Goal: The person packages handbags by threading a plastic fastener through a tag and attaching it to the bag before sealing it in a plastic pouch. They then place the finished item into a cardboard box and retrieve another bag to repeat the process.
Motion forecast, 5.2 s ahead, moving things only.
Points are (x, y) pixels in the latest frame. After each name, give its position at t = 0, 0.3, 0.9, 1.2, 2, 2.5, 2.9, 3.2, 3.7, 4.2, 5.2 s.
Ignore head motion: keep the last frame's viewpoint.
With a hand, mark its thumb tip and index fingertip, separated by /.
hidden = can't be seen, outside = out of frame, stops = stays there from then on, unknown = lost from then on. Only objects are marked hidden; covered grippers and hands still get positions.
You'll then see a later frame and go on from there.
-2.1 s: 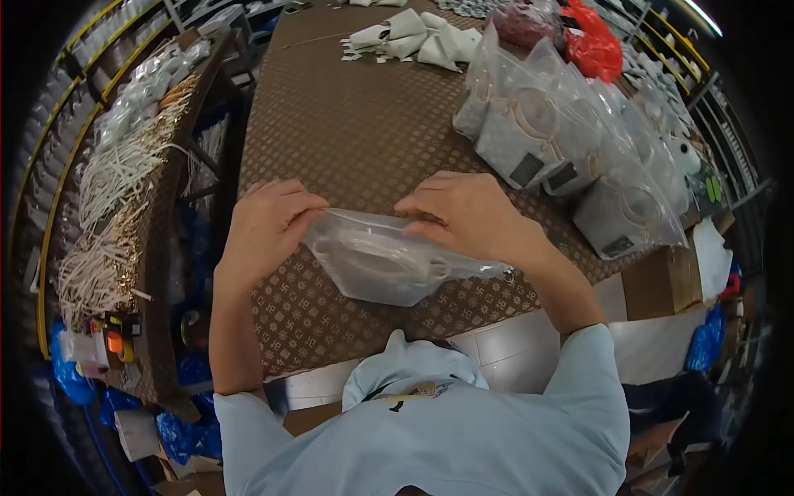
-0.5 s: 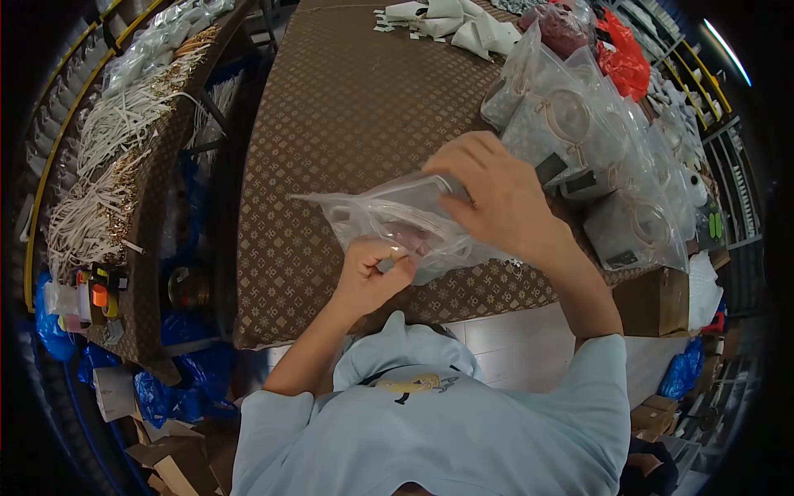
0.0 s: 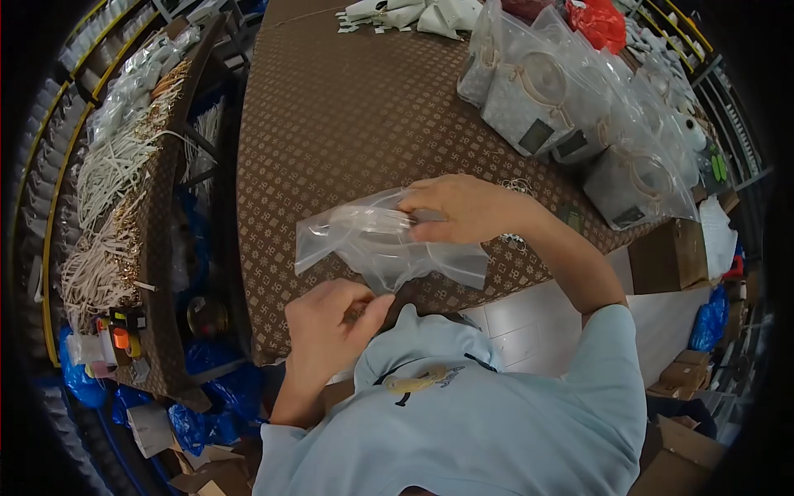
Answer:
white handbag in clear zip pouch: (382, 241) (387, 229) (391, 219) (410, 199) (390, 216) stops
dark green printed tag: hidden hidden hidden (575, 223) (571, 217) (502, 248) (469, 265) (458, 275) (462, 269) (492, 256) (466, 268)
thin white tag fastener: hidden hidden hidden hidden hidden hidden hidden hidden (507, 230) (490, 214) (480, 243)
left hand: (386, 301)/(369, 306) (429, 234)/(407, 235) (415, 210)/(425, 219) (438, 200)/(444, 214) (507, 346)/(504, 319) (494, 259)/(486, 244) (462, 250)/(462, 244) (452, 265)/(455, 263) (459, 260)/(464, 248) (494, 223)/(496, 223) (471, 266)/(467, 244)
right hand: (422, 240)/(402, 215) (456, 235)/(431, 216) (464, 207)/(463, 190) (569, 227)/(589, 230) (572, 231)/(584, 222) (514, 266)/(513, 269) (489, 260)/(488, 261) (500, 240)/(506, 241) (506, 234)/(504, 232) (499, 219)/(491, 208) (485, 250)/(491, 244)

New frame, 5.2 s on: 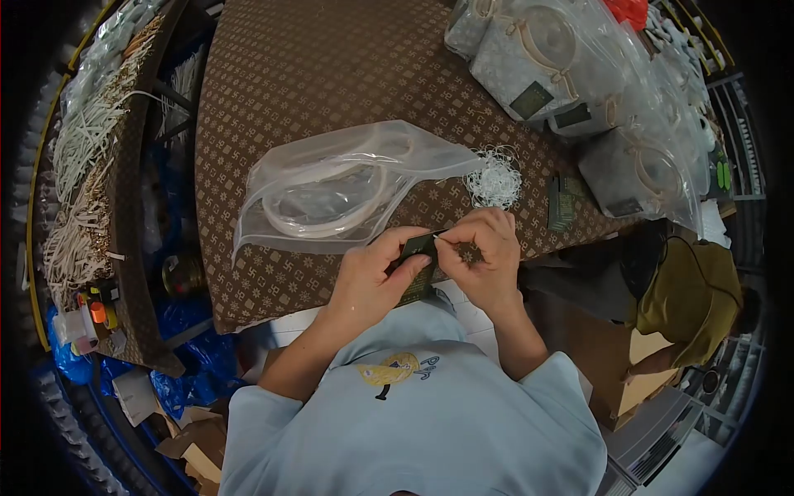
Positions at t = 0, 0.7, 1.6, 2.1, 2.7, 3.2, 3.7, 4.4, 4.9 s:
white handbag in clear zip pouch: (337, 188) (337, 188) (337, 188) (332, 167) (324, 162) (315, 170) (325, 197) (345, 195) (344, 200)
dark green printed tag: (417, 264) (406, 299) hidden hidden hidden hidden hidden hidden hidden
thin white tag fastener: (437, 236) (431, 261) (401, 256) (353, 247) (352, 229) (340, 258) (349, 234) (385, 200) (382, 203)
left hand: (424, 262)/(422, 234) (412, 279)/(424, 249) (383, 273)/(385, 257) (323, 240)/(317, 232) (308, 225)/(312, 209) (315, 255)/(317, 254) (380, 228)/(379, 214) (372, 204)/(373, 187) (372, 200)/(373, 179)
right hand: (444, 243)/(450, 240) (432, 261)/(439, 255) (404, 272)/(404, 262) (365, 238)/(368, 226) (357, 237)/(365, 228) (348, 254)/(354, 244) (355, 243)/(359, 241) (397, 198)/(392, 190) (375, 259)/(349, 243)

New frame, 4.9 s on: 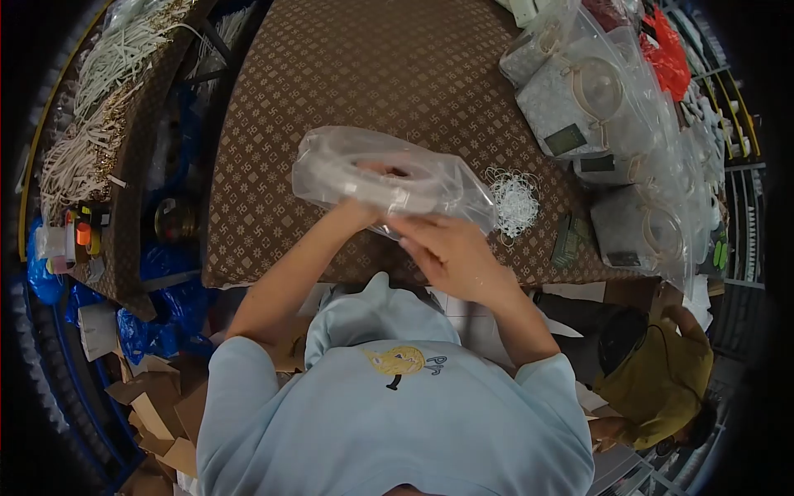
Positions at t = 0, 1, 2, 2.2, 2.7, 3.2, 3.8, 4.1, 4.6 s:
white handbag in clear zip pouch: (387, 180) (382, 168) (382, 168) (382, 168) (382, 168) (382, 168) (382, 168) (369, 176) (361, 176)
dark green printed tag: hidden hidden (429, 232) (429, 232) hidden hidden (402, 224) (398, 206) (384, 200)
thin white tag fastener: (427, 191) (423, 196) (424, 227) (424, 229) (425, 229) (412, 215) hidden hidden hidden
left hand: (415, 186)/(421, 168) (456, 243)/(461, 242) (418, 235)/(421, 229) (419, 235)/(420, 227) (421, 236)/(419, 227) (409, 221)/(418, 223) (362, 233)/(353, 215) (344, 273)/(341, 263) (337, 269)/(351, 263)
right hand: (413, 240)/(396, 218) (433, 200)/(435, 195) (437, 225)/(433, 220) (439, 226)/(438, 220) (440, 227)/(439, 220) (434, 237)/(420, 221) (440, 217)/(440, 207) (443, 191)/(454, 183) (407, 208)/(405, 196)

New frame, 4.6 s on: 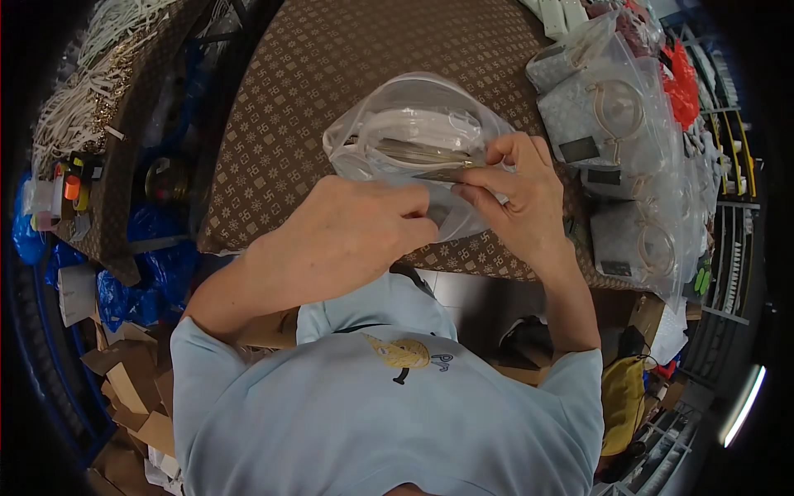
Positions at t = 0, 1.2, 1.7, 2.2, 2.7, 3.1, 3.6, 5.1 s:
white handbag in clear zip pouch: (416, 149) (450, 139) (448, 156) (454, 160) (455, 157) (439, 150) (447, 151) outside
dark green printed tag: (447, 176) (493, 195) (514, 200) (516, 200) (518, 200) (495, 195) hidden (524, 14)
left hand: (397, 239)/(415, 233) (228, 46)/(231, 20) (351, 82)/(350, 66) (556, 154)/(558, 139) (489, 116)/(485, 107) (348, 74)/(343, 72) (267, 77)/(247, 79) (420, 150)/(412, 127)
right hand: (467, 187)/(469, 175) (584, 170)/(585, 171) (580, 170)/(584, 167) (577, 169)/(588, 165) (571, 165)/(579, 166) (574, 172)/(583, 170) (563, 179)/(570, 177) (543, 18)/(555, 25)

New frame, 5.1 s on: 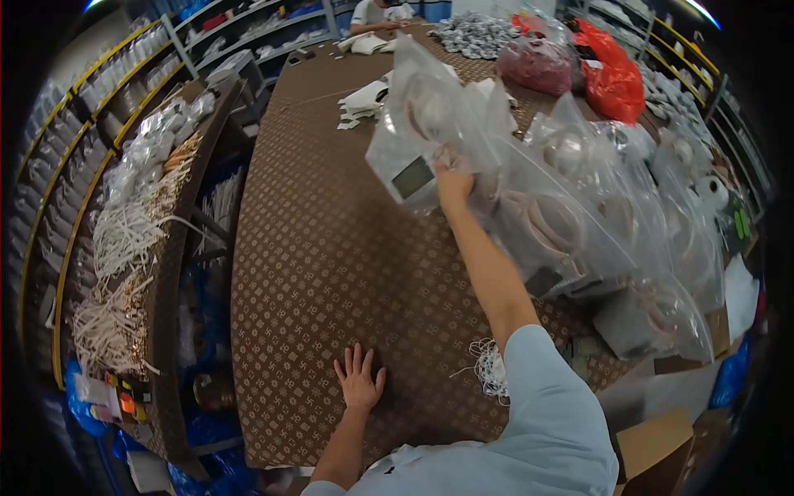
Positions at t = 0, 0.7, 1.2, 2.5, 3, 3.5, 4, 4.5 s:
white handbag in clear zip pouch: (424, 136) (448, 119) (445, 126) stops
dark green printed tag: (412, 179) (429, 157) stops
white handbag in clear zip pouch: hidden outside outside outside outside (307, 471) (297, 475) (300, 479)
left hand: (383, 370)/(369, 351) (382, 368)/(373, 349) outside outside outside (275, 465)/(260, 440) (246, 476)/(235, 466) (246, 469)/(249, 462)
right hand: (434, 164)/(451, 158) (434, 182)/(452, 163) (359, 376)/(354, 357) (300, 411)/(297, 394) (248, 488)/(211, 456) (377, 423)/(372, 423) (413, 404)/(405, 407) (392, 456)/(374, 435)

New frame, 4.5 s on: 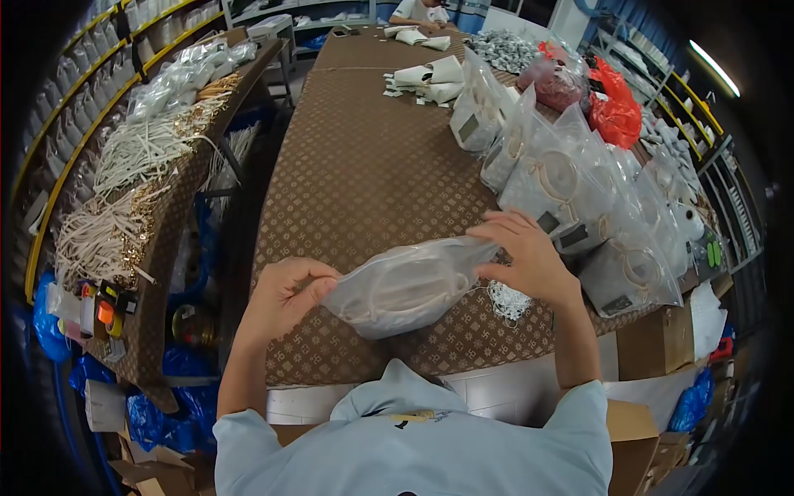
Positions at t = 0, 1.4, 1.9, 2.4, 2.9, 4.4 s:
white handbag in clear zip pouch: (399, 290) (420, 306) (419, 308) (403, 301) (416, 293) (453, 290)
left hand: (334, 288)/(336, 282) (465, 369)/(457, 351) (447, 299)/(460, 306) (439, 294)/(455, 302) (448, 304)/(448, 316) (435, 275)/(438, 251)
right hand: (484, 263)/(479, 232) (456, 287)/(459, 278) (464, 311)/(467, 297) (455, 299)/(460, 290) (461, 247)/(467, 231) (467, 270)/(453, 259)

